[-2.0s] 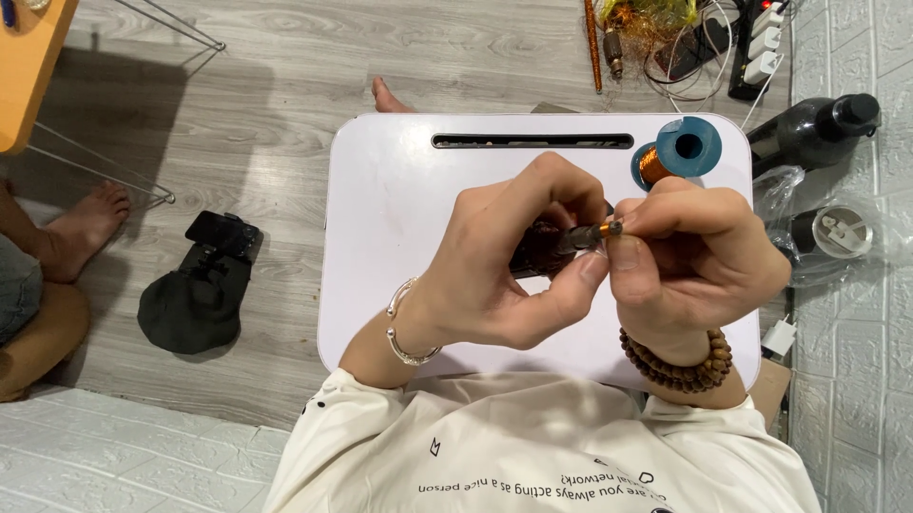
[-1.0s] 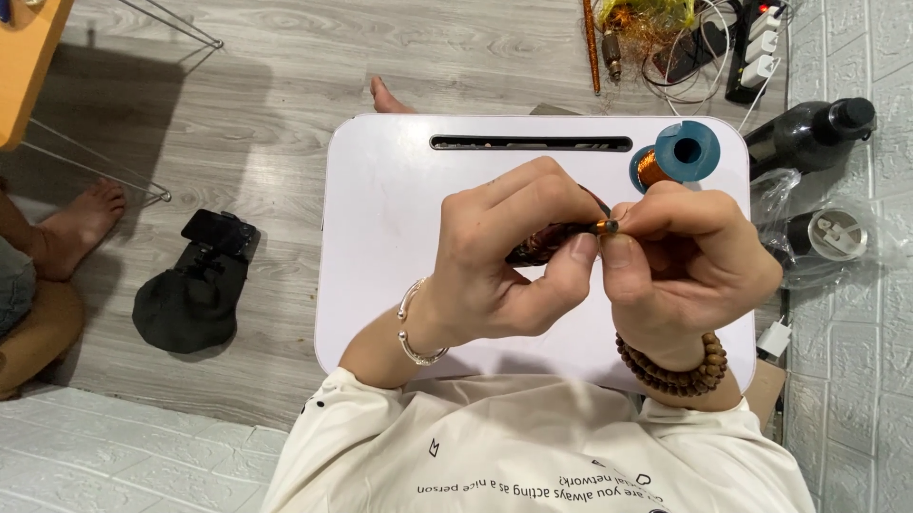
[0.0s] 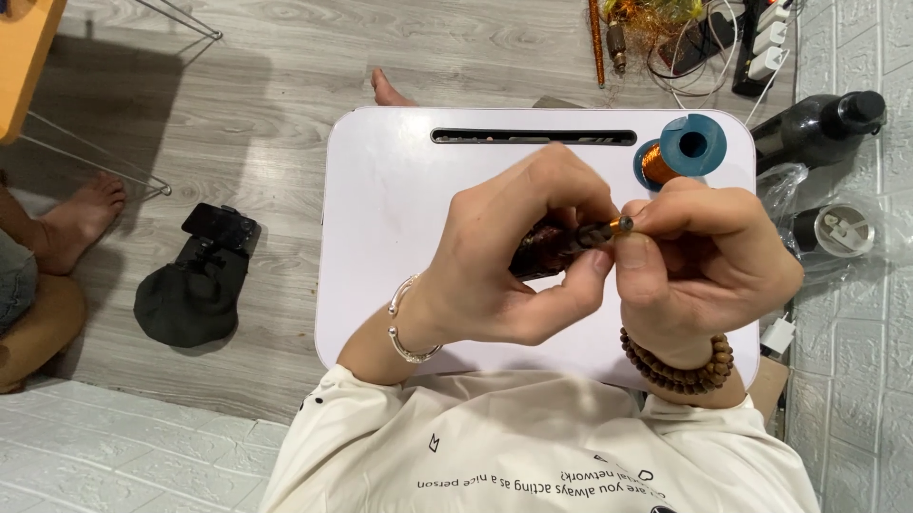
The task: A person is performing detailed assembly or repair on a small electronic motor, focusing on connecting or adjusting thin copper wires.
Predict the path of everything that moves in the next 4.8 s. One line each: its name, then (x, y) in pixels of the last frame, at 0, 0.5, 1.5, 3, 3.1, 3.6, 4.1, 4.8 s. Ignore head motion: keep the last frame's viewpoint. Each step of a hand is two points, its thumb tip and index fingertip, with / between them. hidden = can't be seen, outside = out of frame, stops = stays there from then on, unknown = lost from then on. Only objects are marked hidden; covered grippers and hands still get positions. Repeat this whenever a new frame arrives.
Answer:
motor armature with copper windings: (559, 245) (570, 240) (570, 249) (542, 257) (541, 257) (541, 259) (542, 265) (541, 271)
left hand: (601, 244)/(599, 220) (626, 239)/(631, 204) (605, 240)/(609, 212) (580, 254)/(603, 241) (580, 256)/(604, 238) (578, 260)/(607, 241) (586, 259)/(606, 245) (587, 263)/(605, 250)
right hand: (635, 225)/(648, 218) (649, 222)/(665, 218) (657, 222)/(665, 217) (621, 242)/(636, 241) (620, 243)/(635, 237) (622, 243)/(637, 237) (626, 240)/(637, 241) (634, 245)/(639, 247)

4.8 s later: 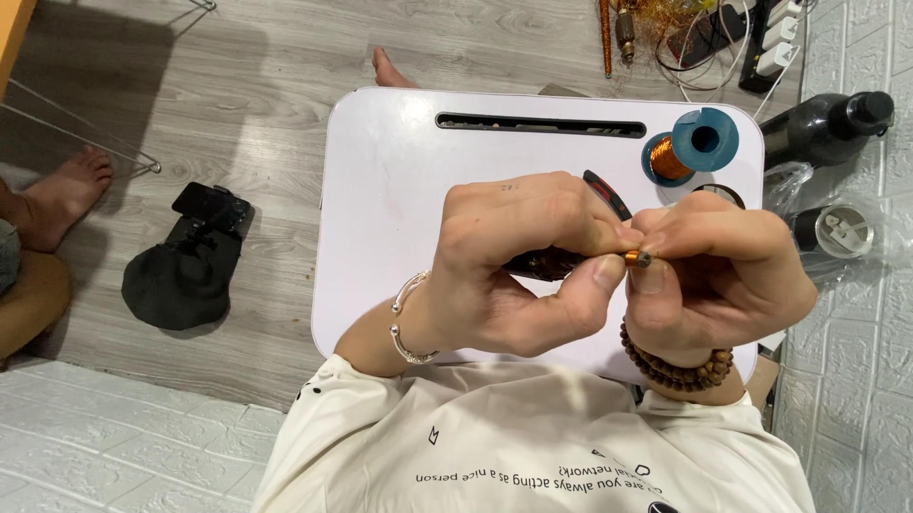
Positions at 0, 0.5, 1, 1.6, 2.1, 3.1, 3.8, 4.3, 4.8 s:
motor armature with copper windings: (556, 264) (562, 263) (580, 263) (628, 249) (566, 243) (582, 254) (558, 262) stops
left hand: (610, 258)/(630, 244) (615, 267)/(617, 248) (619, 250)/(643, 232) (640, 244)/(689, 202) (605, 253)/(618, 226) (644, 276)/(645, 236) (599, 251)/(672, 228) (596, 267)/(657, 240) (591, 265)/(660, 242)
right hand: (652, 240)/(656, 242) (654, 246)/(661, 246) (666, 239)/(682, 239) (682, 231)/(707, 231) (659, 227)/(672, 227) (672, 239)/(679, 238) (655, 244)/(675, 229) (639, 259)/(655, 234) (631, 255)/(657, 235)

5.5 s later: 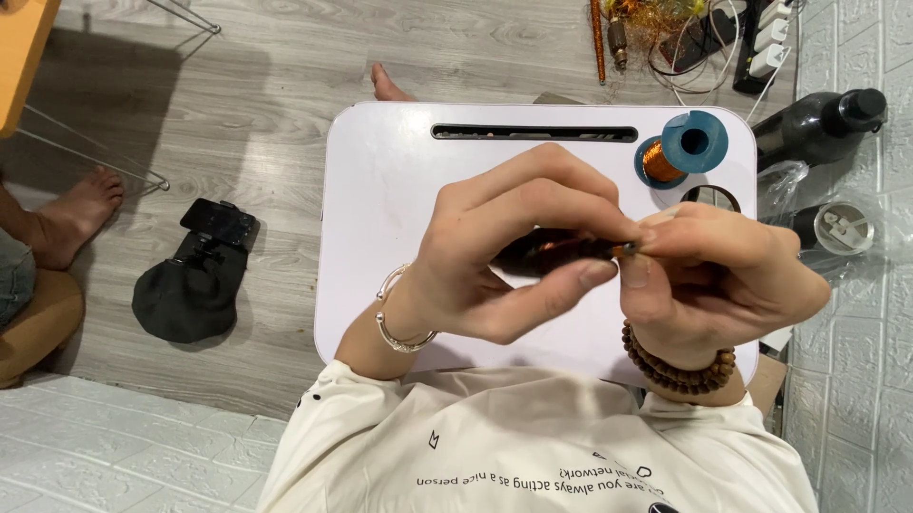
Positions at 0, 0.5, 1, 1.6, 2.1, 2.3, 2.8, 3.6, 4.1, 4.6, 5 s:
motor armature with copper windings: (555, 252) (569, 237) (593, 240) (544, 217) (573, 239) (570, 239) (579, 232) (573, 221) (565, 238) (572, 226) (579, 222)
left hand: (605, 264)/(625, 225) (607, 241)/(643, 212) (595, 234)/(653, 214) (622, 231)/(657, 194) (607, 247)/(645, 193) (609, 248)/(623, 195) (599, 244)/(596, 179) (609, 227)/(619, 214) (609, 252)/(595, 215) (612, 247)/(624, 203) (606, 230)/(641, 191)
right hand: (639, 237)/(654, 229) (649, 225)/(668, 217) (655, 237)/(673, 231) (658, 221)/(661, 224) (666, 224)/(684, 229) (656, 222)/(679, 225) (643, 217)/(637, 199) (641, 197)/(642, 182) (645, 210)/(646, 194) (651, 205)/(657, 189) (657, 200)/(666, 189)

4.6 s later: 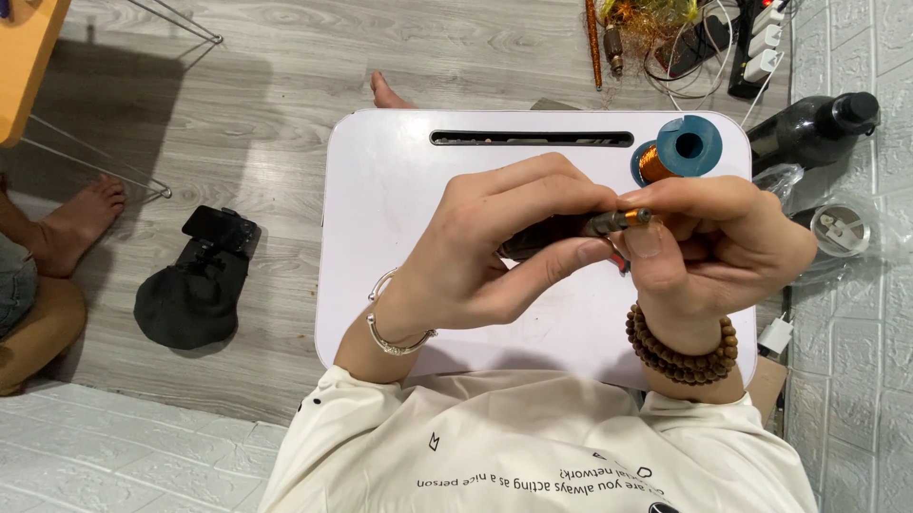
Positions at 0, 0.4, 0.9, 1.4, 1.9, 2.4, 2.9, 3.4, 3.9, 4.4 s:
motor armature with copper windings: (565, 229) (572, 225) (549, 237) (539, 243) (558, 232) (558, 223) (538, 240) stops
left hand: (603, 249)/(614, 206) (597, 233)/(630, 194) (576, 239)/(593, 238) (574, 245)/(577, 246) (610, 242)/(594, 204) (594, 226)/(607, 193) (572, 240)/(580, 233) (576, 243)/(579, 240) (566, 233)/(562, 253) (577, 241)/(585, 245)
right hand: (643, 208)/(648, 193) (648, 203)/(657, 192) (614, 220)/(630, 209) (609, 232)/(617, 205) (642, 208)/(646, 187) (640, 201)/(646, 186) (605, 223)/(612, 207) (606, 230)/(613, 210) (603, 232)/(611, 210) (623, 230)/(632, 205)

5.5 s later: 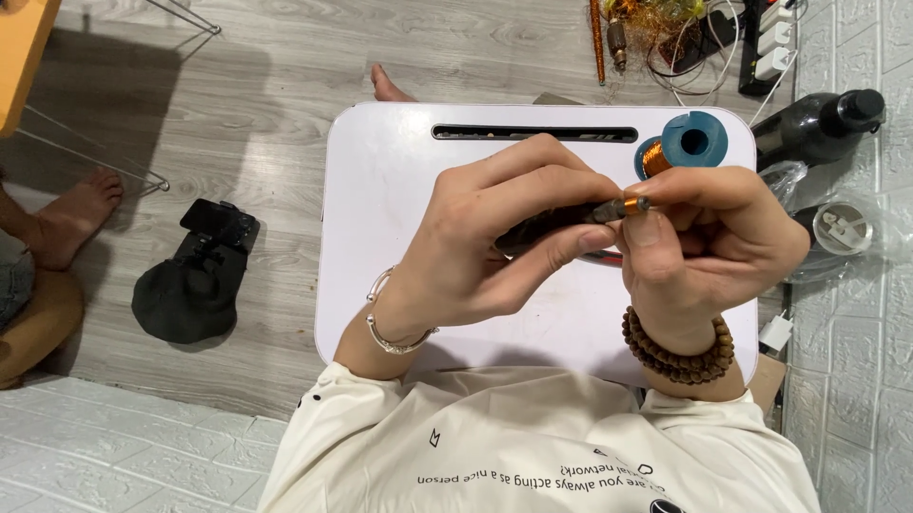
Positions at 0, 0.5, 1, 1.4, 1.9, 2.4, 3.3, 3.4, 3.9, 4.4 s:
motor armature with copper windings: (561, 222) (552, 217) (519, 220) (308, 277) (203, 298) (453, 224) (568, 225) (569, 227) (559, 240) (548, 250)
left hand: (601, 237)/(613, 191) (582, 214)/(609, 196) (574, 231)/(548, 195) (342, 276)/(316, 252) (224, 318)/(184, 282) (483, 219)/(492, 198) (580, 238)/(615, 226) (582, 241)/(616, 233) (587, 242)/(619, 256) (589, 254)/(581, 268)
right hand: (642, 196)/(654, 191) (636, 197)/(645, 194) (581, 190)/(563, 173) (338, 253)/(299, 243) (232, 293)/(186, 288) (521, 192)/(508, 177) (641, 209)/(648, 197) (646, 212)/(649, 201) (642, 227)/(656, 223) (619, 230)/(636, 228)

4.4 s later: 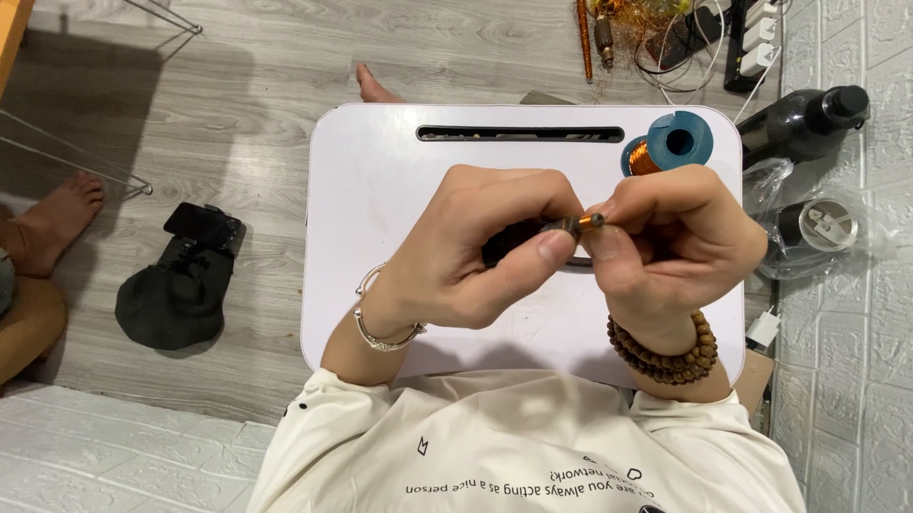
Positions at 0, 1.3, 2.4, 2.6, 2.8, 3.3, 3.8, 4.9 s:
motor armature with copper windings: (531, 232) (528, 224) (518, 233) (517, 231) (522, 230) (520, 223) (528, 218) (536, 208)
left hand: (567, 232)/(561, 248) (578, 238)/(580, 201) (544, 241)/(545, 236) (543, 236)/(547, 236) (561, 241)/(553, 231) (575, 238)/(552, 200) (563, 229)/(567, 193) (554, 217)/(580, 192)
right hand: (601, 213)/(617, 211) (612, 207)/(627, 208) (582, 221)/(599, 191) (581, 213)/(583, 198) (588, 206)/(588, 193) (603, 195)/(598, 183) (608, 200)/(611, 182) (605, 192)/(611, 179)

